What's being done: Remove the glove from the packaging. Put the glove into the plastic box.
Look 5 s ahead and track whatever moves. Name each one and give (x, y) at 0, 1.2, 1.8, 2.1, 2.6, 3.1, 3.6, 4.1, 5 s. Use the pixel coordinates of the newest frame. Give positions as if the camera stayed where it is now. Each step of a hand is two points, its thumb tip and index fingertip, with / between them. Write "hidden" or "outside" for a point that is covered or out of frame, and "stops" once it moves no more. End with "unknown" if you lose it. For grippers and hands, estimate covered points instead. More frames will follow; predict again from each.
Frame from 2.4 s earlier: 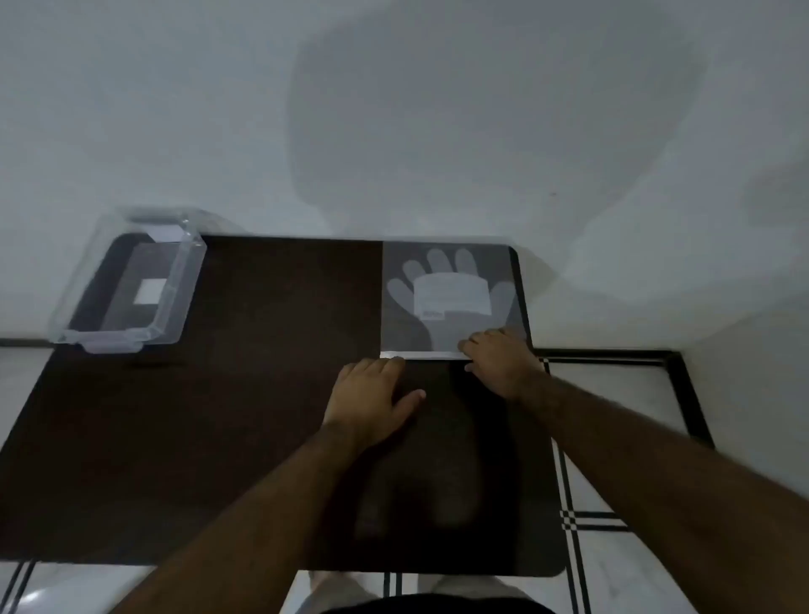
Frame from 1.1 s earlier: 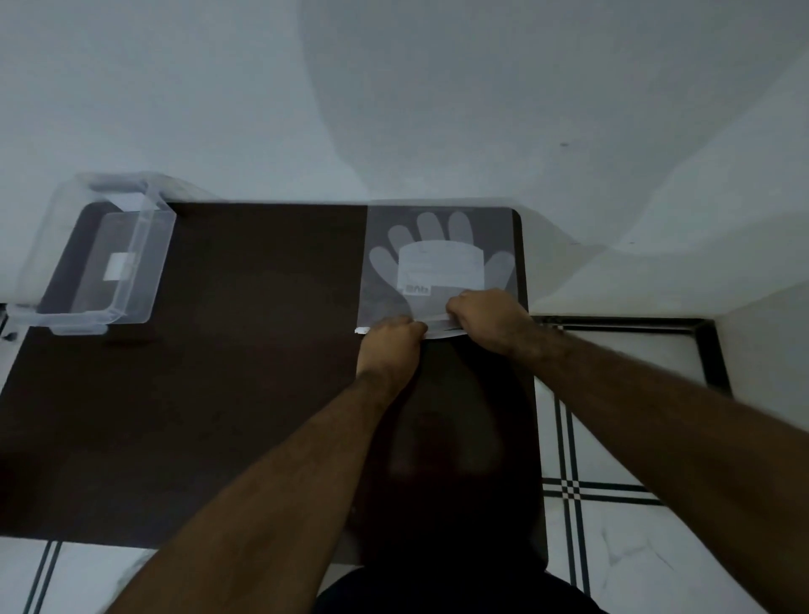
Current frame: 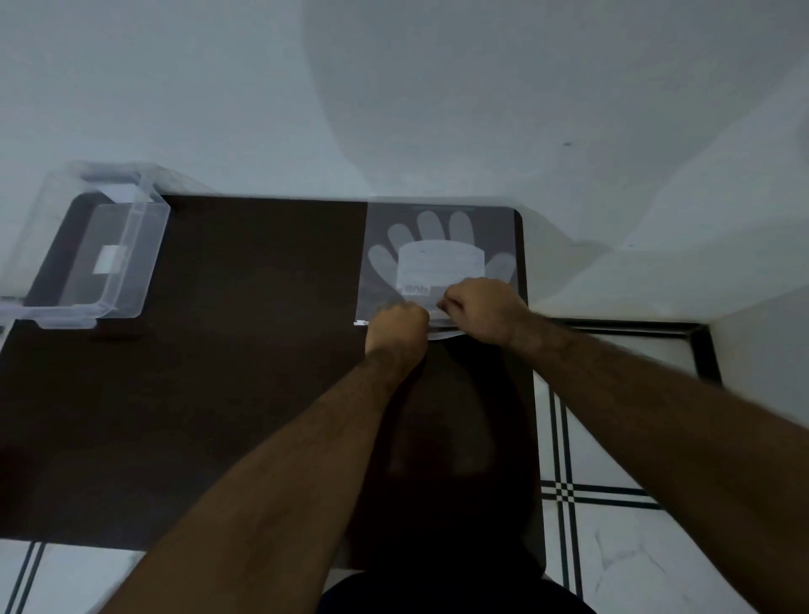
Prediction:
translucent plastic glove: (440, 268) (425, 417) (373, 453) (365, 456) (366, 464) (370, 470) (365, 469) (366, 465) (356, 490)
translucent plastic glove: (440, 268) (423, 419) (367, 458) (358, 463) (356, 480) (356, 480) (360, 474) (364, 467) (370, 453)
flat plastic zip bag with white label: (439, 266) (434, 275) (424, 289) stops
left hand: (417, 323)/(417, 326) (371, 496)/(371, 490) (332, 533)/(340, 517) (324, 534)/(332, 522) (304, 551)/(328, 518) (278, 541)/(292, 515) (311, 518)/(323, 522) (331, 517)/(340, 517) (335, 544)/(356, 516)
right hand: (442, 300)/(453, 311) (426, 304)/(436, 283) (387, 494)/(396, 475) (375, 516)/(382, 487) (377, 518)/(381, 491) (309, 550)/(323, 526) (324, 521)/(328, 522) (337, 519)/(341, 521) (381, 487)/(384, 493)

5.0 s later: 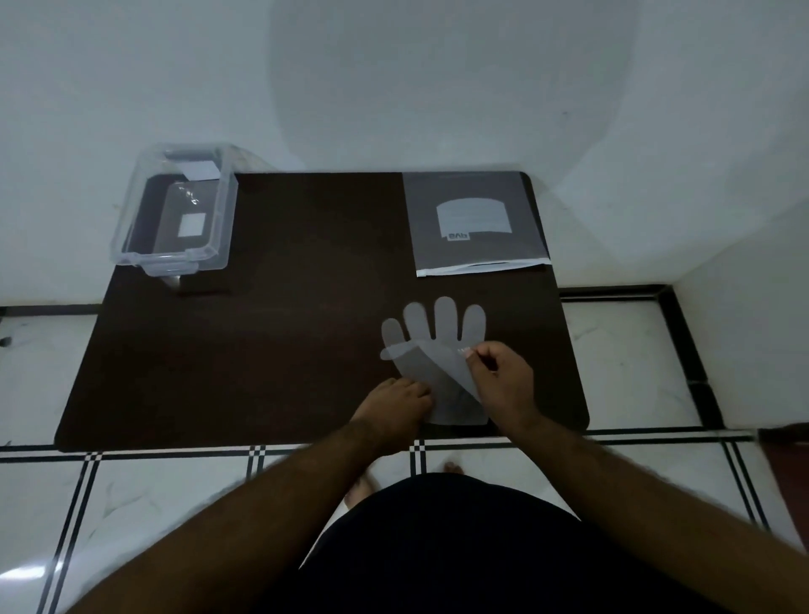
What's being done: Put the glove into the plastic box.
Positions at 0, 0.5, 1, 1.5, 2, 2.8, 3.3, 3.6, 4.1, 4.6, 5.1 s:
translucent plastic glove: (442, 368) (482, 305) (513, 260) (473, 230) (329, 211) (139, 141) (81, 61) (77, 84) (127, 135) (173, 189) (178, 210)
translucent plastic glove: (440, 354) (447, 366) (441, 371) stops
left hand: (425, 420)/(437, 400) (427, 410)/(436, 398) (480, 266)/(460, 187) (433, 198)/(433, 187) (255, 191)/(247, 193) (73, 111)/(56, 112) (8, 23)/(3, 24) (16, 54)/(22, 66) (105, 167)/(111, 173) (151, 211)/(154, 210) (161, 245)/(168, 241)
right hand: (467, 356)/(469, 361) (497, 265)/(499, 268) (497, 215)/(494, 214) (464, 224)/(471, 170) (331, 190)/(326, 177) (139, 96)/(143, 93) outside/(87, 5) (91, 67)/(105, 71) (168, 181)/(172, 180) (193, 225)/(202, 226) (198, 249)/(208, 244)

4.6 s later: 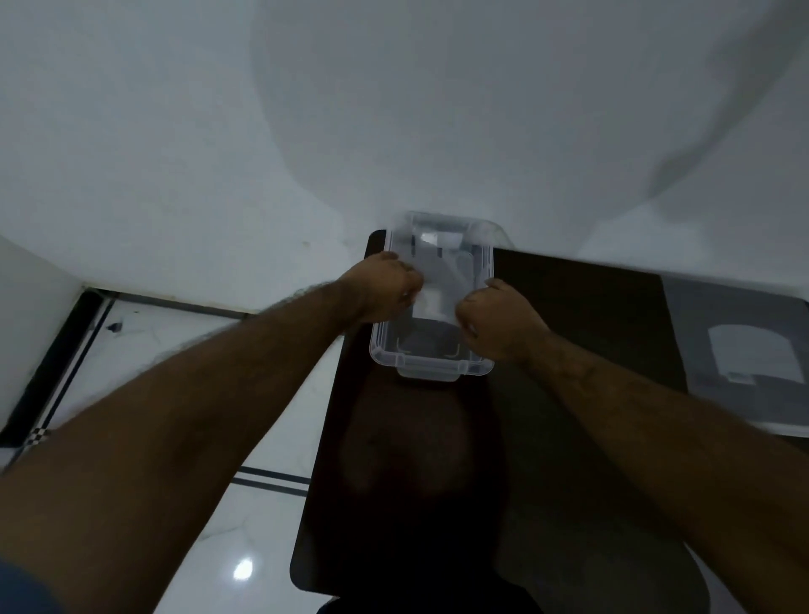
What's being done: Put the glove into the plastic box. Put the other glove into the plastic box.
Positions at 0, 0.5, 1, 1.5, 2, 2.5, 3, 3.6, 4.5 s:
translucent plastic glove: (441, 276) (434, 297) (433, 290) (437, 293) (434, 301) stops
translucent plastic glove: (718, 592) (718, 592) (718, 592) (718, 592) (718, 592) (718, 592) (718, 592) (736, 565) (704, 566)
left hand: (410, 297)/(409, 293) (417, 340)/(407, 325) (417, 310)/(401, 307) (407, 303)/(410, 293) (400, 313)/(403, 303) (422, 327)/(421, 321) (650, 545)/(635, 529) outside (711, 586)/(710, 595)
right hand: (464, 327)/(469, 327) (458, 352)/(458, 341) (443, 342)/(434, 331) (444, 342)/(435, 328) (450, 327)/(448, 303) (483, 321)/(481, 307) (706, 583)/(686, 542) outside (763, 597)/(750, 586)

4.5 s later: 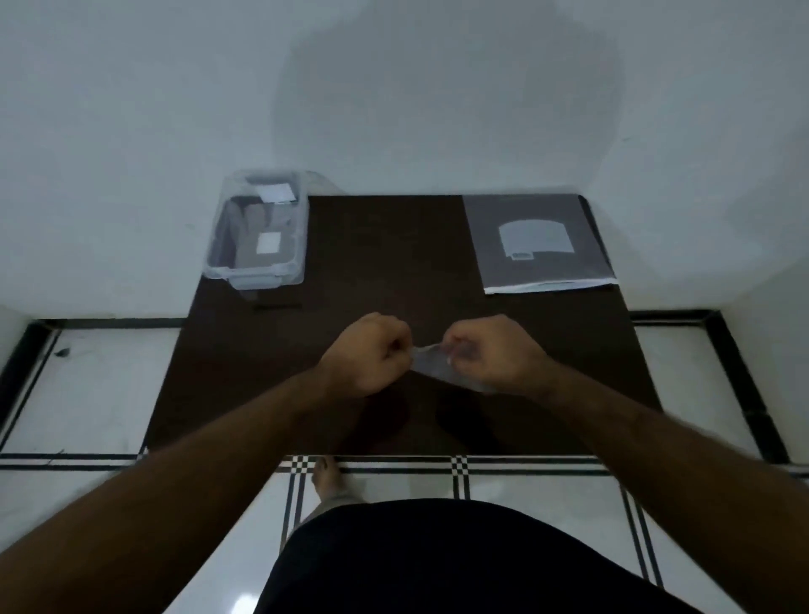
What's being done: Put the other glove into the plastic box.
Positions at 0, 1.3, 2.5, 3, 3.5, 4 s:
translucent plastic glove: (440, 365) (231, 153) (269, 220) (269, 230) (268, 228) (274, 233)
left hand: (409, 356)/(405, 360) (199, 121)/(199, 130) (241, 239)/(240, 239) (253, 262)/(251, 249) (253, 245)/(246, 246) (258, 233)/(255, 230)
right hand: (450, 359)/(444, 355) (246, 118)/(246, 115) (285, 243)/(287, 243) (280, 265)/(291, 259) (275, 260)/(281, 258) (275, 259)/(275, 256)

